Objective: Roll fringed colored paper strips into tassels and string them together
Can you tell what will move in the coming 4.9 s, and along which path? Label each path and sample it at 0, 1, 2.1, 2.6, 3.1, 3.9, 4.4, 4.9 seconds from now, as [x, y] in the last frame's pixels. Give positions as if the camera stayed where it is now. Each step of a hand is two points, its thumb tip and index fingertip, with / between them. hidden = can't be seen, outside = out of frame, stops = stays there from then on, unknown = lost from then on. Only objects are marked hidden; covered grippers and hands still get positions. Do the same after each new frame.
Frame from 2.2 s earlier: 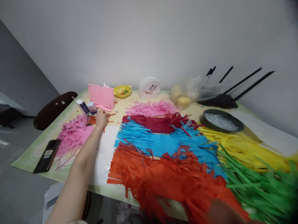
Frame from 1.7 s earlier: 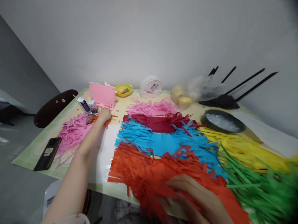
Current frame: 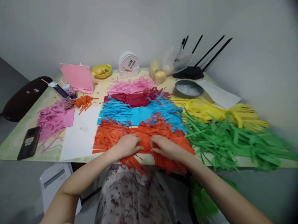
orange fringed paper strip: [146, 141] [133, 137] [123, 127] [127, 117] [121, 116] [127, 115] [128, 115] [132, 115]
left hand: [142, 148]/[139, 147] [116, 130]/[117, 129] [108, 129]/[116, 125] [111, 119]/[121, 112] [112, 117]/[121, 113] [123, 116]/[120, 117] [117, 119]/[118, 122] [123, 117]/[122, 117]
right hand: [152, 148]/[153, 149] [143, 151]/[136, 140] [149, 129]/[136, 123] [150, 117]/[141, 113] [155, 113]/[143, 119] [146, 115]/[149, 115] [153, 114]/[154, 123] [148, 118]/[148, 119]

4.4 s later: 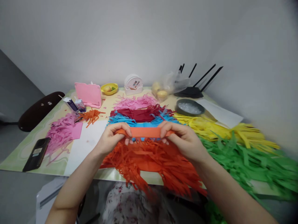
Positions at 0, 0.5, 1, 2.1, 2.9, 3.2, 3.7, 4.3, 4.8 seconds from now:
orange fringed paper strip: [145, 133] [145, 133] [145, 133] [144, 133] [144, 142] [142, 141] [144, 126] [142, 119] [138, 122]
left hand: [129, 134]/[130, 137] [133, 132]/[132, 132] [132, 133]/[133, 134] [135, 133]/[138, 131] [141, 141]/[144, 144] [138, 139]/[144, 139] [144, 120]/[147, 119] [140, 107]/[140, 108] [141, 109]/[142, 111]
right hand: [162, 132]/[163, 139] [157, 134]/[157, 136] [158, 136]/[155, 137] [152, 134]/[150, 133] [156, 147]/[146, 148] [146, 137]/[146, 143] [148, 122]/[145, 122] [177, 96]/[175, 98] [181, 100]/[182, 102]

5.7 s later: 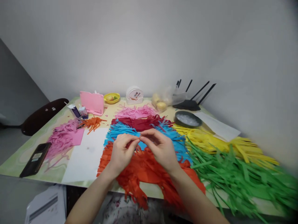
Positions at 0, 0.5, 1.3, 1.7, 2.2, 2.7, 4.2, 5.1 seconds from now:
orange fringed paper strip: [137, 154] [136, 156] [139, 159] [138, 160] [139, 161] [134, 164] [73, 151] [73, 151]
blue fringed paper strip: [139, 135] [139, 135] [139, 135] [139, 135] [139, 135] [139, 135] [139, 135] [152, 137]
left hand: [139, 140]/[141, 143] [138, 141]/[138, 147] [140, 146]/[141, 148] [139, 146]/[136, 146] [142, 148]/[141, 149] [134, 150]/[134, 153] [146, 148]/[148, 147] [146, 150]/[148, 146]
right hand: [141, 138]/[140, 137] [140, 142]/[137, 143] [142, 141]/[142, 145] [139, 144]/[140, 148] [142, 144]/[143, 149] [143, 144]/[147, 153] [154, 156]/[155, 159] [163, 149]/[161, 153]

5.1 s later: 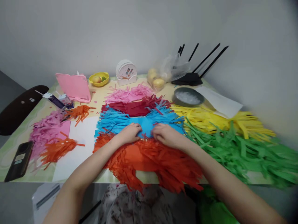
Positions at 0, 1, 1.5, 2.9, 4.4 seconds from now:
blue fringed paper strip: [146, 125] [144, 127] [144, 127] [142, 129] [138, 125]
left hand: [140, 138]/[142, 133] [139, 138]/[142, 133] [140, 137]/[142, 131] [135, 128]/[135, 129] [129, 114]/[131, 114]
right hand: [158, 135]/[156, 139] [149, 136]/[147, 136] [149, 134]/[147, 134] [145, 128]/[145, 126] [141, 136]/[138, 135]

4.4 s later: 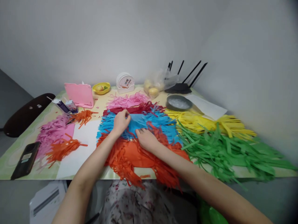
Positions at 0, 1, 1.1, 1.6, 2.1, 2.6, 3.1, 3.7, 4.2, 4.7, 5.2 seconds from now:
blue fringed paper strip: [136, 123] [128, 126] [132, 126] [137, 128] [141, 135] [135, 132] [136, 132] [136, 134] [137, 135] [138, 133] [137, 131]
left hand: [128, 116]/[130, 116] [116, 131]/[122, 123] [114, 132]/[123, 126] [121, 132]/[125, 134] [131, 139]/[126, 139] [129, 133]/[125, 135] [127, 133]/[126, 132] [122, 137]/[124, 140] [128, 136]/[128, 136] [129, 135]/[133, 134] [131, 136]/[131, 132]
right hand: [140, 136]/[137, 135] [142, 129]/[130, 123] [150, 129]/[137, 123] [156, 128]/[147, 133] [151, 138]/[138, 114] [145, 132]/[148, 136] [148, 130]/[151, 133] [153, 134]/[150, 138] [148, 134]/[147, 135] [148, 134]/[143, 134] [146, 132]/[142, 129]

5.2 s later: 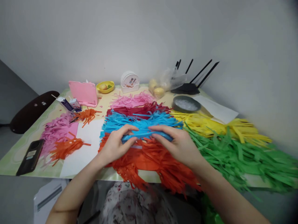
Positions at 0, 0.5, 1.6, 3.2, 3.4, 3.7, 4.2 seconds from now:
blue fringed paper strip: [143, 133] [145, 135] [139, 138] [128, 122] [127, 123] [128, 124] [131, 134]
left hand: [137, 138]/[137, 134] [137, 136]/[142, 135] [133, 138]/[138, 137] [128, 108]/[129, 109] [130, 109]/[130, 110] [132, 110]/[132, 112] [132, 125]/[133, 126]
right hand: [153, 134]/[149, 131] [152, 134]/[149, 135] [137, 142]/[138, 145] [176, 105]/[177, 103] [176, 98]/[177, 96] [161, 98]/[160, 99] [135, 125]/[136, 124]

